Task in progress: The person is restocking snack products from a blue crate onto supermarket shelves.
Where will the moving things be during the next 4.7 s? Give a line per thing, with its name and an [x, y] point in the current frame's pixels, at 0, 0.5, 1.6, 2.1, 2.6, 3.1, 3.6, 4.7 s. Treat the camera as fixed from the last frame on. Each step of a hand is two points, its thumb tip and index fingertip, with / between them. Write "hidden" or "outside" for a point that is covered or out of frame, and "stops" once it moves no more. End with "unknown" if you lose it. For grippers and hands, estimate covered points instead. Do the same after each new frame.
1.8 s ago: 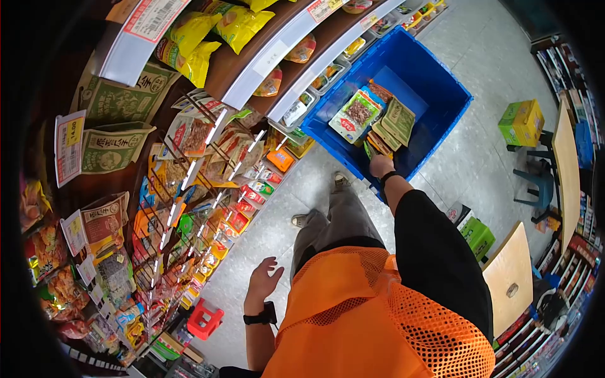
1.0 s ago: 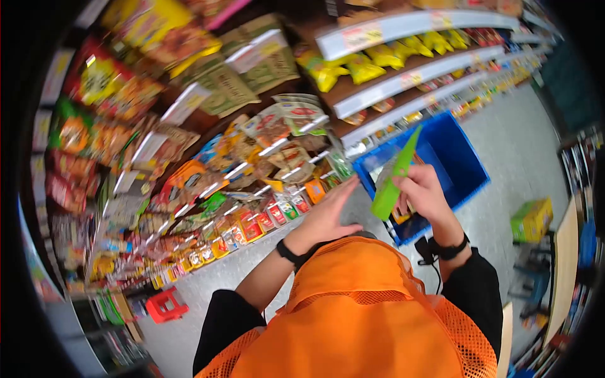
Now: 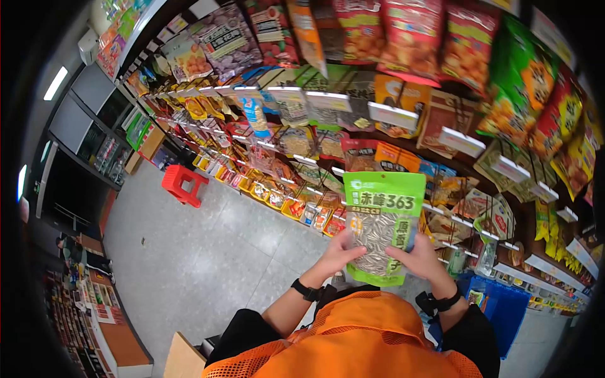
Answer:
bright green sunflower seed bag: [381, 227] [304, 149] [304, 138] [304, 135] [311, 136] [303, 133] [302, 134] [296, 135]
white hinged price tag holder: [328, 102] [328, 102] [328, 102] [328, 102] [280, 103] [275, 90] [278, 94] [281, 90]
left hand: [365, 248]/[366, 229] [293, 169]/[294, 159] [287, 157]/[293, 143] [289, 141]/[282, 124] [269, 97]/[271, 106] [258, 86]/[276, 93] [259, 88]/[273, 98] [260, 85]/[276, 94]
right hand: [388, 249]/[389, 235] [311, 167]/[313, 159] [302, 162]/[313, 151] [304, 159]/[320, 142] [313, 156]/[328, 144] [300, 159]/[316, 146] [298, 156]/[312, 146] [298, 157]/[309, 147]

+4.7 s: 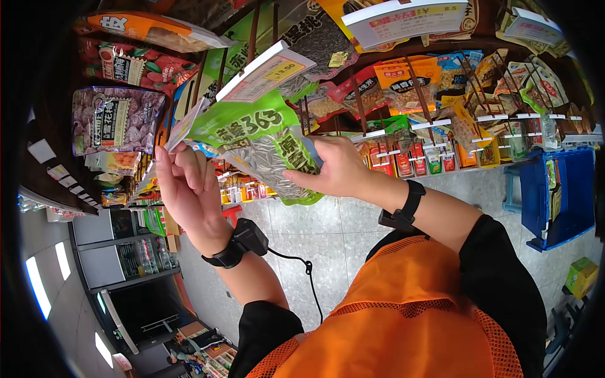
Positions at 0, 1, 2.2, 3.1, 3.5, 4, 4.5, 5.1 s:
bright green sunflower seed bag: [265, 151] [276, 117] [332, 85] stops
large tan and green seed bag: hidden hidden [577, 208] [567, 201] [564, 195] [596, 200] hidden hidden
white hinged price tag holder: [187, 125] [207, 118] hidden hidden hidden hidden hidden hidden
left hand: [154, 151]/[181, 141] [210, 157]/[231, 147] [547, 215]/[544, 210] [547, 223]/[542, 212] [547, 221]/[542, 209] [581, 210]/[578, 194] unknown
right hand: [292, 171]/[296, 146] [286, 133]/[296, 108] [560, 215]/[559, 215] [552, 203]/[553, 202] [555, 205]/[553, 207] [596, 202]/[594, 205] unknown

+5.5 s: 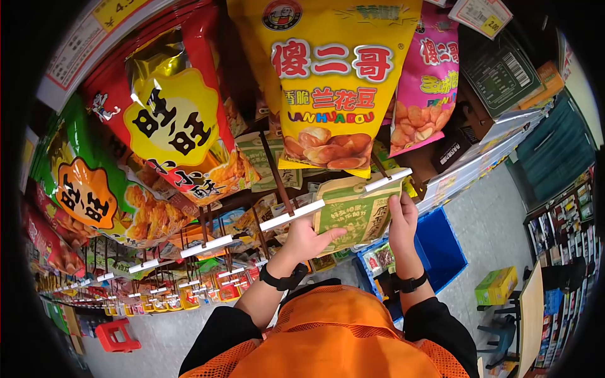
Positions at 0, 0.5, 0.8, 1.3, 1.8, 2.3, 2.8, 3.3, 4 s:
large tan and green seed bag: [355, 214] [360, 213] [348, 195] [352, 188] stops
small tan and green seed bag: [405, 273] [405, 273] [405, 273] [405, 273] [405, 271] [405, 272] [429, 262] [327, 269] [297, 239]
left hand: [342, 228]/[341, 213] [352, 228]/[350, 214] [342, 211]/[337, 203] [310, 225]/[298, 213] [358, 317]/[360, 311] [367, 312]/[369, 307] [405, 300]/[408, 267] [314, 286]/[300, 265] [276, 258]/[269, 228]
right hand: [392, 194]/[385, 187] [396, 188]/[388, 184] [382, 193]/[382, 178] [426, 260]/[426, 259] [397, 288]/[398, 285] [397, 282]/[396, 283] [432, 268]/[425, 272] [354, 272]/[365, 262] [324, 225]/[326, 206]

